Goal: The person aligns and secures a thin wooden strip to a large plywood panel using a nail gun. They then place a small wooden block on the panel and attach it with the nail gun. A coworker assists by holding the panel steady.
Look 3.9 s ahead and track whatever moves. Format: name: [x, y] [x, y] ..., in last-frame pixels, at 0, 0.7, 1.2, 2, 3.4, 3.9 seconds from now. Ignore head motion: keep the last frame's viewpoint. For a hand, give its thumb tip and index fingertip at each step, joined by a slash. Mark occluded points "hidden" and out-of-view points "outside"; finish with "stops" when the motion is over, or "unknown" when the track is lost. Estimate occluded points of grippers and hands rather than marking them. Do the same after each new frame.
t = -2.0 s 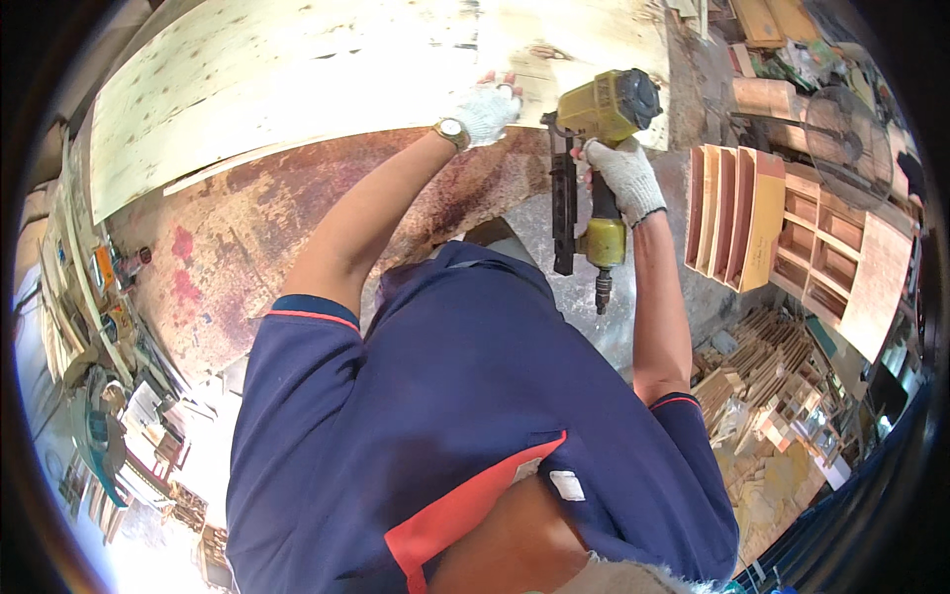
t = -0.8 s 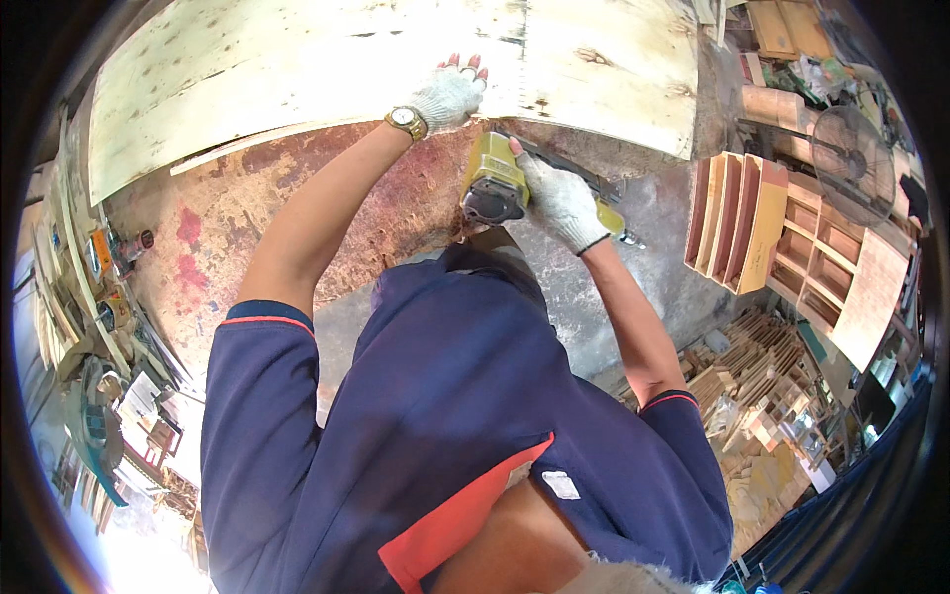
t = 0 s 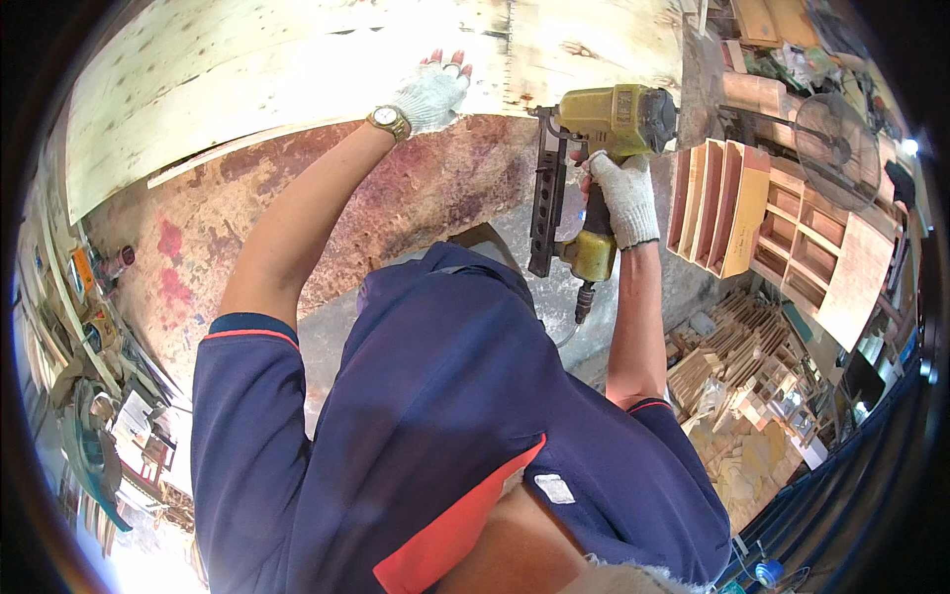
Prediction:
yellow pneumatic nail gun: [598, 156] [593, 152] [578, 151] [568, 150] [570, 290] [553, 256]
thin wooden strip: [312, 125] [312, 125] [312, 125] [313, 115] [331, 107] hidden
left hand: [450, 110]/[465, 65] [447, 109]/[465, 65] [448, 106]/[466, 64] [268, 133]/[255, 135] [161, 153]/[165, 147] [206, 124]/[192, 116]
right hand: [591, 158]/[582, 157] [578, 150]/[573, 149] [560, 149]/[558, 150] [553, 145]/[555, 139] [559, 285]/[557, 277] [542, 257]/[543, 245]

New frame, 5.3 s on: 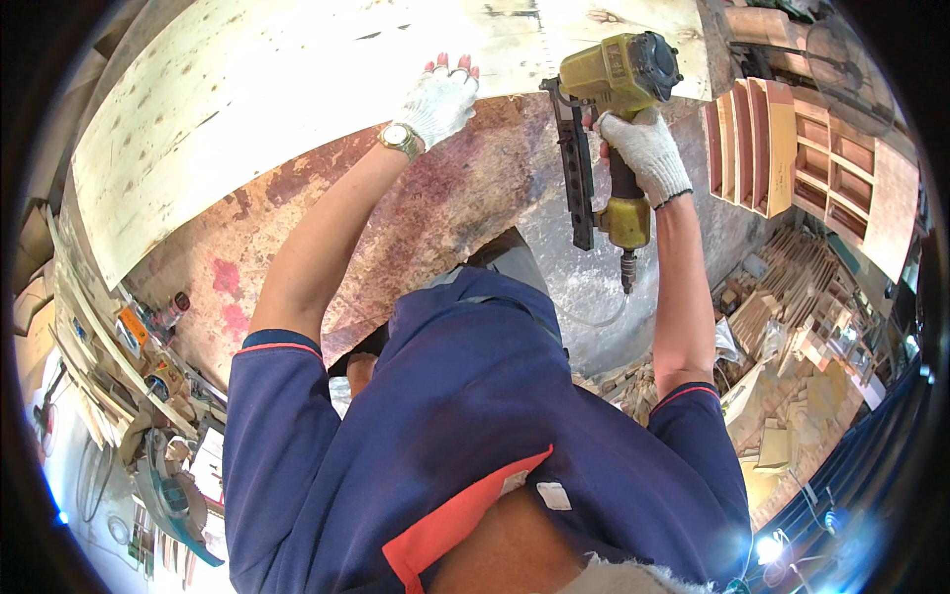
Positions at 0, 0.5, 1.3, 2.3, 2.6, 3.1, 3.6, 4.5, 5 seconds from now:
yellow pneumatic nail gun: [612, 119] [586, 120] [574, 119] [502, 120] [460, 127] [447, 133] [444, 134] [432, 123] [500, 140]
thin wooden strip: hidden hidden hidden hidden hidden hidden hidden [303, 144] [344, 155]
left hand: [464, 109]/[471, 69] [463, 104]/[472, 67] [361, 106]/[357, 67] [340, 127]/[343, 79] [339, 125]/[346, 79] [343, 126]/[347, 79] [351, 130]/[349, 81] [171, 200]/[185, 193] [208, 223]/[222, 214]
right hand: [601, 117]/[595, 119] [575, 121]/[566, 122] [566, 109]/[562, 103] [485, 129]/[486, 123] [449, 131]/[447, 125] [428, 135]/[430, 131] [425, 136]/[424, 128] [416, 157]/[430, 127] [483, 149]/[481, 137]

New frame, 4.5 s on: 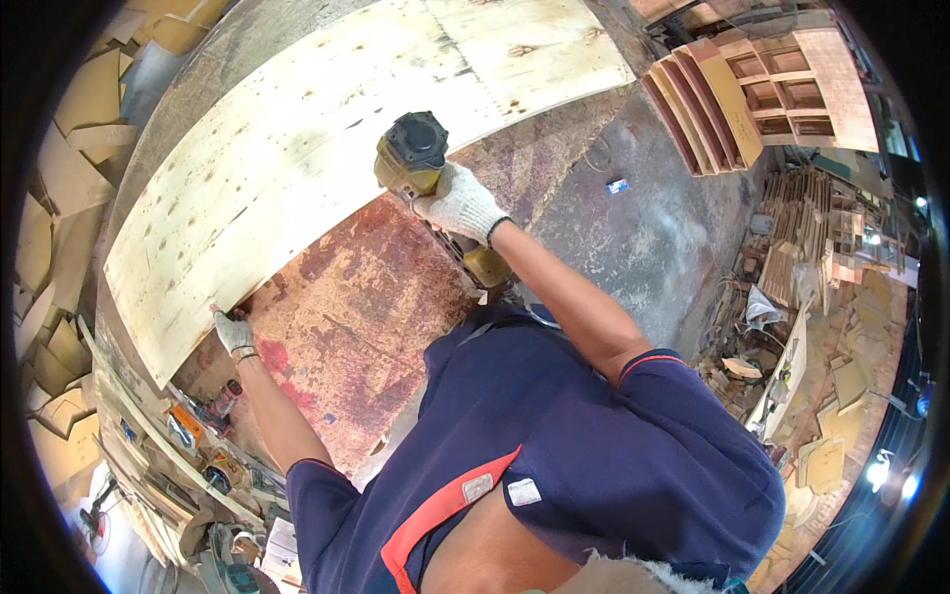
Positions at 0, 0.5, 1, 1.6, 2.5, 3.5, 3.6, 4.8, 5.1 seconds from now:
yellow pneumatic nail gun: [420, 175] [476, 173] [488, 168] [488, 196] [445, 190] [412, 220] [411, 221] [366, 248] [355, 259]
thin wooden strip: [319, 238] [358, 236] [354, 232] [343, 245] hidden hidden hidden hidden hidden
left hand: [209, 303]/[221, 298] [248, 318]/[260, 309] [255, 311]/[258, 305] [292, 295]/[280, 275] [288, 295]/[283, 274] [295, 297]/[290, 277] stops
right hand: [416, 203]/[420, 181] [466, 183]/[461, 176] [478, 178]/[472, 168] [476, 199]/[471, 190] [434, 195]/[432, 186] [404, 232]/[401, 220] [403, 232]/[401, 221] [359, 258]/[357, 248] [349, 270]/[345, 261]

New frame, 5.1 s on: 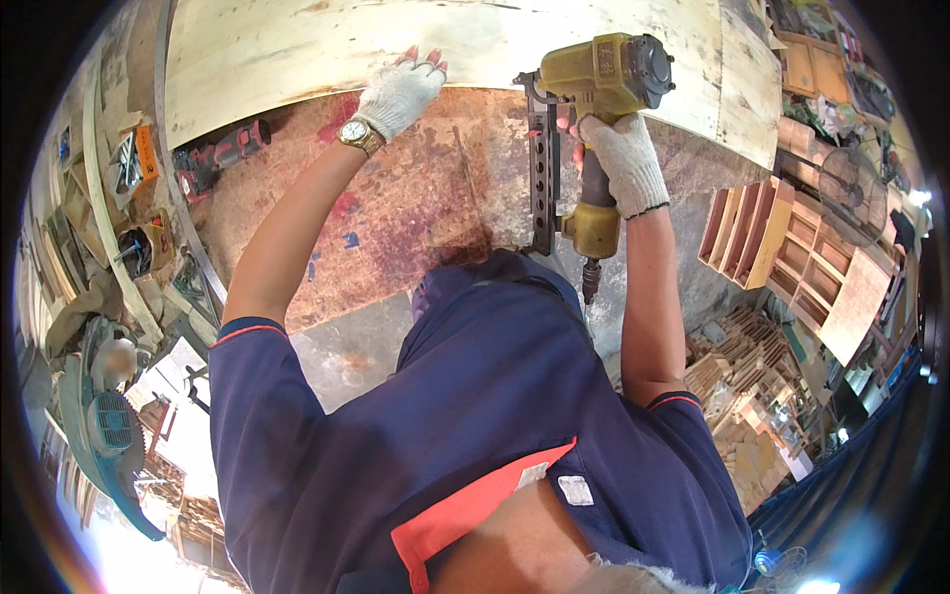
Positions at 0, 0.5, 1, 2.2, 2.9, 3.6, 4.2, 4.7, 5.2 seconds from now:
yellow pneumatic nail gun: [594, 119] [586, 111] [550, 108] [537, 101] [514, 97] [460, 67] [587, 103] [641, 169] [647, 125]
left hand: [423, 85]/[437, 63] [425, 85]/[441, 63] [377, 86]/[398, 47] [406, 87]/[403, 51] [406, 86]/[403, 50] [391, 108]/[392, 60] [364, 54]/[371, 23] [374, 63]/[370, 20] [474, 144]/[452, 112]
right hand: [580, 121]/[574, 109] [569, 120]/[564, 109] [537, 123]/[528, 105] [522, 124]/[519, 110] [498, 116]/[495, 104] [431, 105]/[451, 101] [563, 146]/[580, 131] [621, 186]/[633, 176] [639, 155]/[650, 131]

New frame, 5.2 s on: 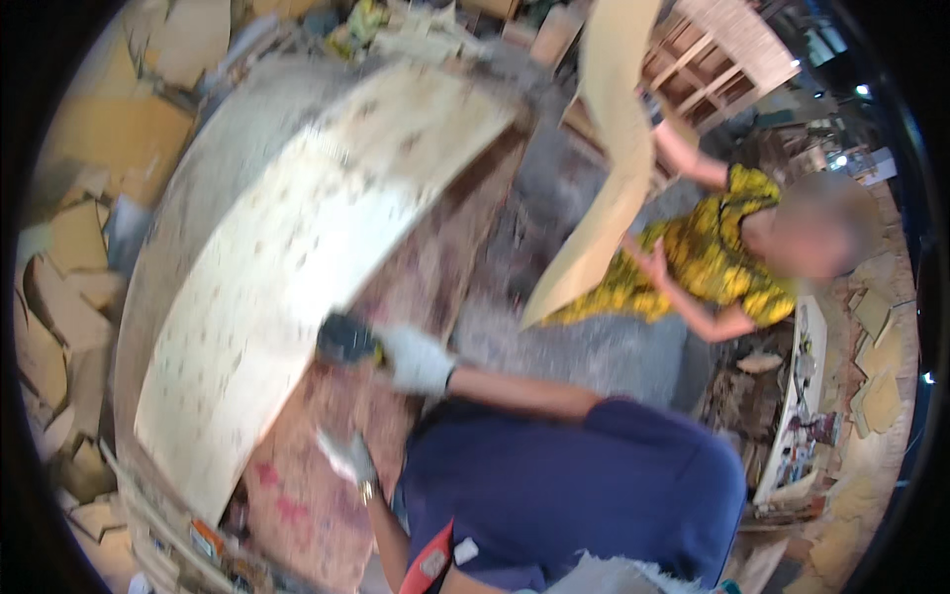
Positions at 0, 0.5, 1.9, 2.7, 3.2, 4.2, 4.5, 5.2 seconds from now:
yellow pneumatic nail gun: [353, 342] [410, 243] [471, 228] [446, 236] [491, 167] [526, 184] [563, 104] [551, 111]
left hand: [352, 427]/[319, 426] [638, 189]/[656, 134] [339, 358]/[316, 341] [333, 353]/[317, 339] [332, 357]/[314, 340] [384, 482]/[347, 496] [425, 540]/[399, 561] [434, 546]/[403, 557]
right hand: [374, 367]/[364, 335] [429, 293]/[419, 281] [465, 230]/[456, 228] [441, 244]/[436, 247] [480, 174]/[482, 177] [528, 194]/[521, 190] [560, 105]/[555, 104] [549, 115]/[548, 117]

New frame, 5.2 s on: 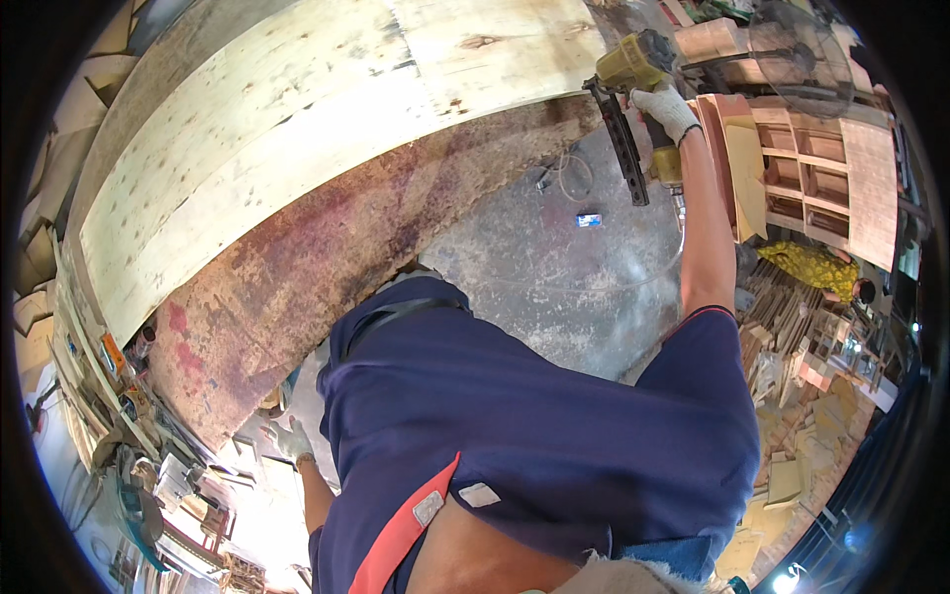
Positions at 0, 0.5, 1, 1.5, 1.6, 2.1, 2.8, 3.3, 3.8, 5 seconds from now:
yellow pneumatic nail gun: [634, 92] [604, 98] [554, 111] [541, 109] [541, 107] [402, 176] [185, 378] [219, 395] [221, 403] [198, 413]
left hand: [291, 418]/[262, 414] [293, 422]/[265, 422] [294, 417]/[266, 413] [303, 419]/[274, 418] [304, 417]/[274, 415] [325, 319]/[313, 304] [205, 411]/[219, 411] [225, 426]/[236, 427] [209, 428]/[210, 434] [142, 340]/[155, 349]
right hand: [628, 94]/[627, 94] [601, 99]/[596, 97] [545, 116]/[540, 114] [528, 113]/[528, 115] [525, 116]/[528, 118] [390, 207]/[377, 185] [187, 400]/[186, 396] [220, 405]/[217, 396] [274, 339]/[277, 324] [327, 262]/[331, 265]

